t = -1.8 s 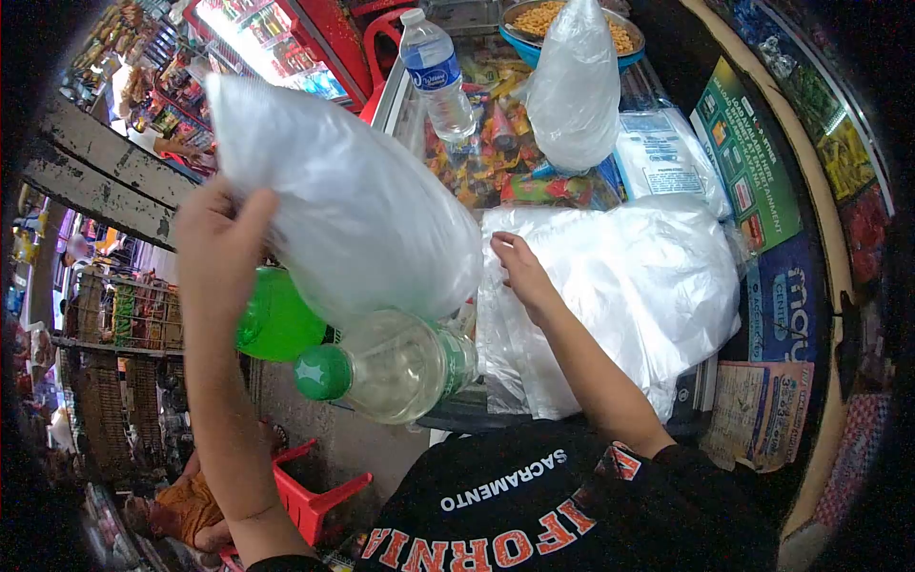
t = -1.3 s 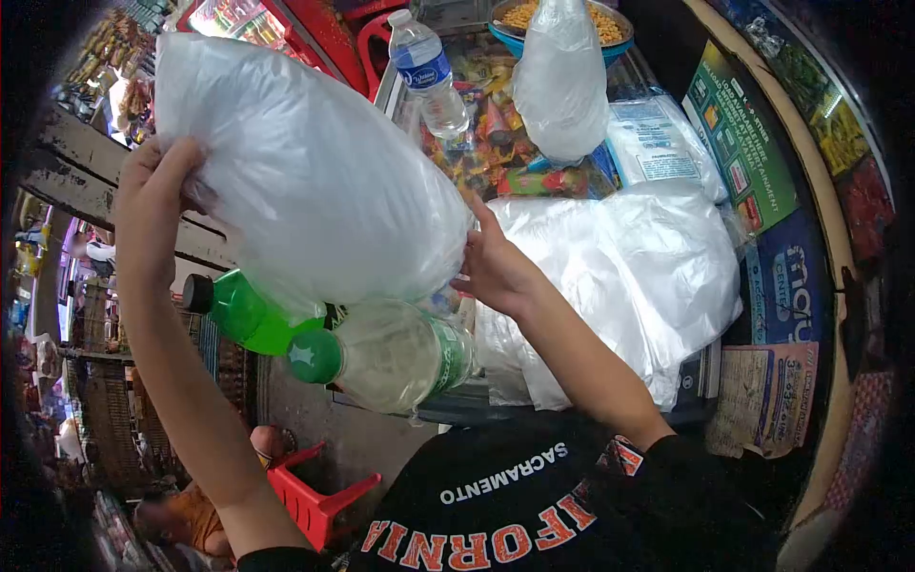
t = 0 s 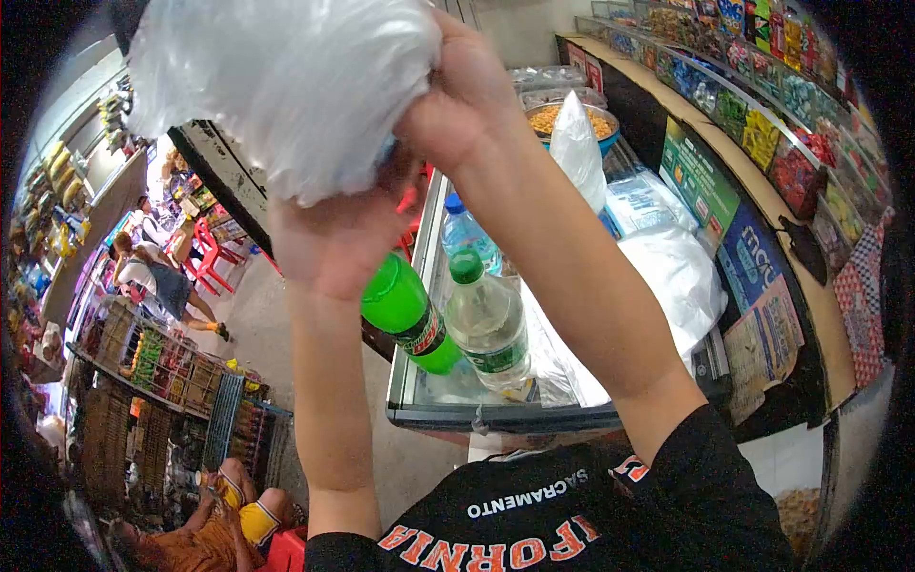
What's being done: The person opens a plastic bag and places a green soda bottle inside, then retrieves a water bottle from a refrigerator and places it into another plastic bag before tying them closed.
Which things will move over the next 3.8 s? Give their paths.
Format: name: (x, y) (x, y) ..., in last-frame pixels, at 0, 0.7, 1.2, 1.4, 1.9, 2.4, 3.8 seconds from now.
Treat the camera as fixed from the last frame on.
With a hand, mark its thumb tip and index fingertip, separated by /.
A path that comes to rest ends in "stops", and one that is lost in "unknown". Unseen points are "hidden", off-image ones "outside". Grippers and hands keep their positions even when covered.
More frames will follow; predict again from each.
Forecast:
bundle of nested translucent plastic bags: (286, 86) (462, 194) (464, 235) (508, 248) (495, 332) (485, 296) (560, 267)
left hand: (279, 151)/(358, 102) (394, 258)/(417, 241) (420, 300)/(421, 280) (444, 319)/(433, 292) (464, 372)/(460, 364) (506, 313)/(428, 244) (542, 329)/(502, 284)
right hand: outside (516, 225)/(493, 225) (521, 271)/(525, 248) (521, 299)/(524, 280) (524, 341)/(528, 320) (510, 364)/(494, 246) (544, 344)/(549, 312)

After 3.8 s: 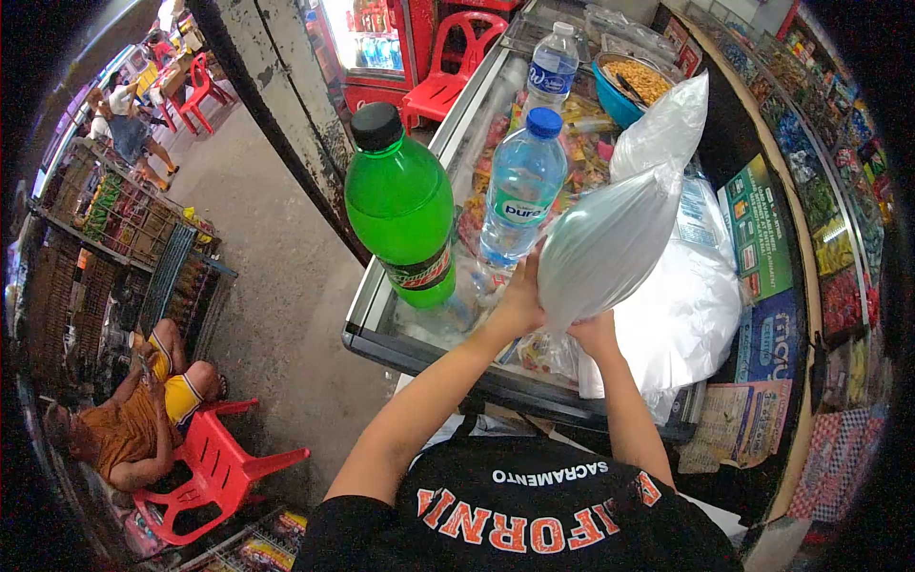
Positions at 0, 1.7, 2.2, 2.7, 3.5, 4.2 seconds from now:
bundle of nested translucent plastic bags: (608, 246) (598, 279) stops
water bottle with blue cap: (522, 193) hidden (253, 127) (346, 44) outside outside

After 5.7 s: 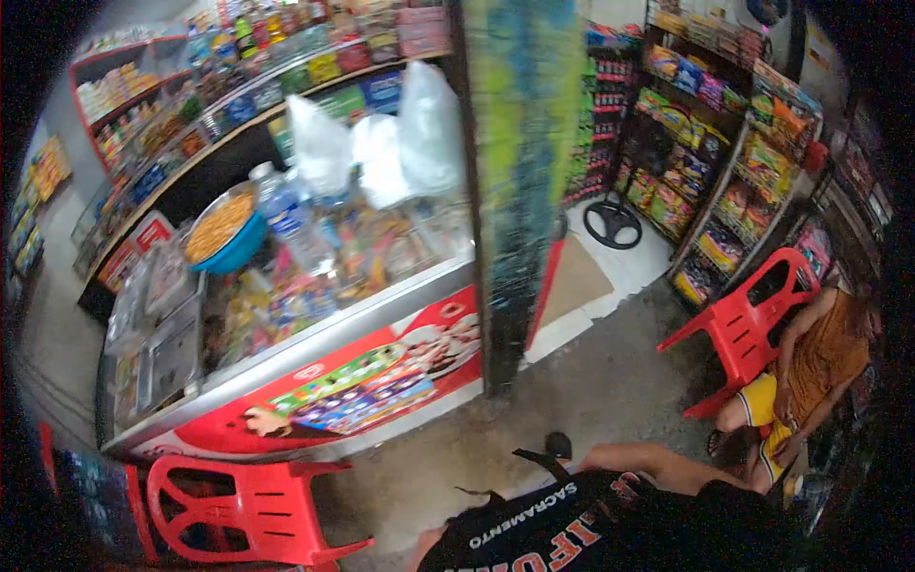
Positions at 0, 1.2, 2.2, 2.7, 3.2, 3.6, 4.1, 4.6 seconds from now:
bundle of nested translucent plastic bags: (429, 129) (429, 129) (426, 118) (400, 109) (410, 93) stops
thin translucent plastic bag: hidden hidden hidden hidden (394, 132) (415, 86) (442, 85) (444, 103)
left hand: (463, 545)/(472, 533) (529, 85)/(516, 70) (461, 144)/(441, 146) (420, 153)/(410, 148) (463, 130)/(447, 140) (453, 75)/(435, 74) (451, 83)/(442, 84) (456, 96)/(451, 97)
right hand: (593, 489)/(578, 486) (572, 148)/(564, 151) (454, 138)/(425, 133) (423, 151)/(397, 148) (414, 143)/(402, 140) (434, 86)/(429, 86) (450, 66)/(427, 89) (421, 92)/(411, 94)

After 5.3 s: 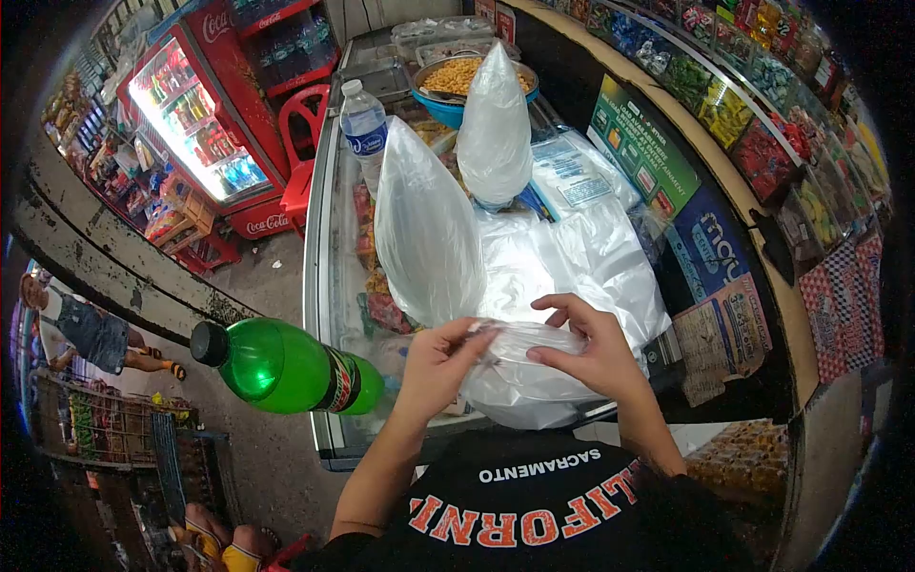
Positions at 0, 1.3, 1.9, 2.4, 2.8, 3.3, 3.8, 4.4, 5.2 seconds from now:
thin translucent plastic bag: (523, 372) (477, 394) (468, 343) (475, 377) (569, 326) (569, 365) (490, 281) (432, 270) (423, 232)
left hand: (494, 339)/(501, 331) (330, 353)/(405, 334) (410, 333)/(410, 311) (383, 341)/(401, 330) (359, 367)/(397, 382) (524, 424)/(482, 331) (342, 300)/(370, 268) (408, 294)/(395, 283) (453, 277)/(390, 263)
right hand: (536, 354)/(544, 317) (515, 306)/(503, 304) (571, 268)/(553, 283) (565, 338)/(558, 359) (674, 249)/(656, 247) (610, 325)/(594, 318) (590, 123)/(578, 125) (479, 265)/(477, 258) (443, 286)/(458, 225)

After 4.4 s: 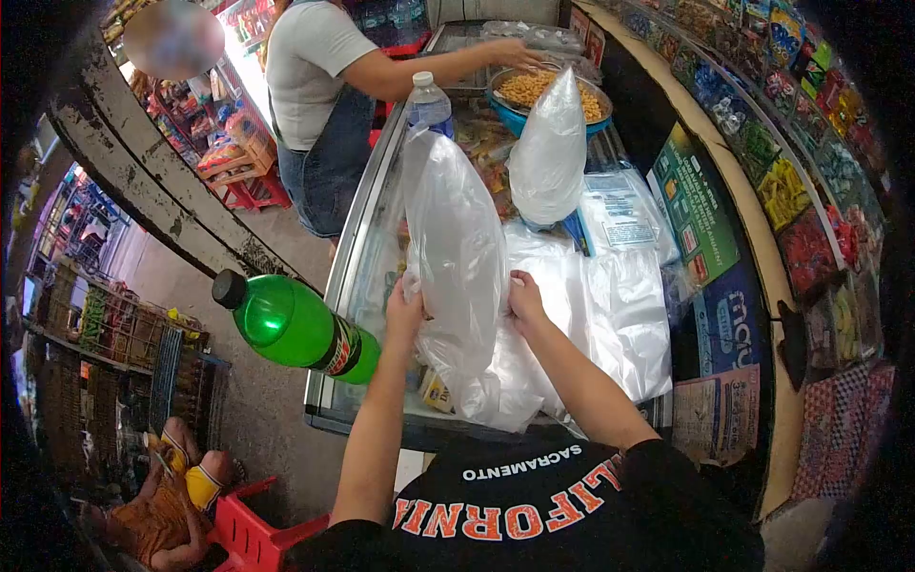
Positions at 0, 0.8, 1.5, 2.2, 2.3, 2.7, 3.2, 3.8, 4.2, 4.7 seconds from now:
bundle of nested translucent plastic bags: (455, 243) (454, 223) (465, 230) stops
thin translucent plastic bag: (457, 272) (454, 237) (466, 234) stops
thin translucent plastic bag: hidden (400, 334) (456, 391) (477, 365) (486, 356) (500, 344) (497, 369) (541, 358) (443, 231) (431, 296)
left hand: (427, 288)/(420, 275) (471, 286)/(416, 257) (481, 340)/(490, 297) (487, 345)/(490, 336) (474, 339)/(482, 338) (475, 332)/(479, 335) (516, 337)/(523, 309) (475, 377)/(482, 378) (320, 235)/(353, 192) (391, 237)/(403, 210)
right hand: (504, 279)/(505, 271) (460, 291)/(490, 237) (487, 388)/(479, 360) (505, 357)/(507, 331) (517, 340)/(515, 326) (535, 328)/(536, 325) (521, 330)/(506, 335) (627, 262)/(629, 286) (598, 134)/(564, 116) (497, 215)/(499, 208)

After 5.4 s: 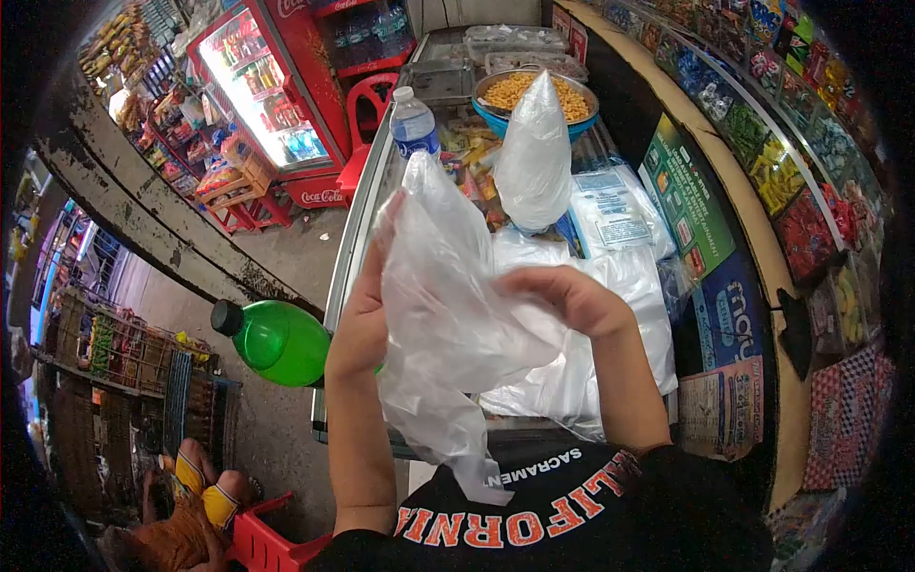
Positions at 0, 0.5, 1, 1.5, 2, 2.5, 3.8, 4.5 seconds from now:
bundle of nested translucent plastic bags: (436, 207) (436, 207) (436, 207) (436, 207) (436, 207) (436, 207) (428, 289) (442, 250)
thin translucent plastic bag: (450, 322) (465, 232) (447, 270) (448, 270) (440, 282) (442, 280) (430, 293) (442, 254)
left hand: (438, 288)/(394, 198) (321, 228)/(345, 194) (419, 290)/(418, 275) (420, 261)/(422, 259) (441, 341)/(443, 330) (429, 181)/(407, 140) (472, 352)/(427, 330) (482, 324)/(414, 299)
right hand: (591, 304)/(496, 281) (525, 156)/(489, 145) (485, 260)/(485, 253) (487, 258)/(489, 263) (499, 310)/(496, 305) (442, 251)/(453, 161) (471, 362)/(468, 309) (633, 345)/(660, 322)

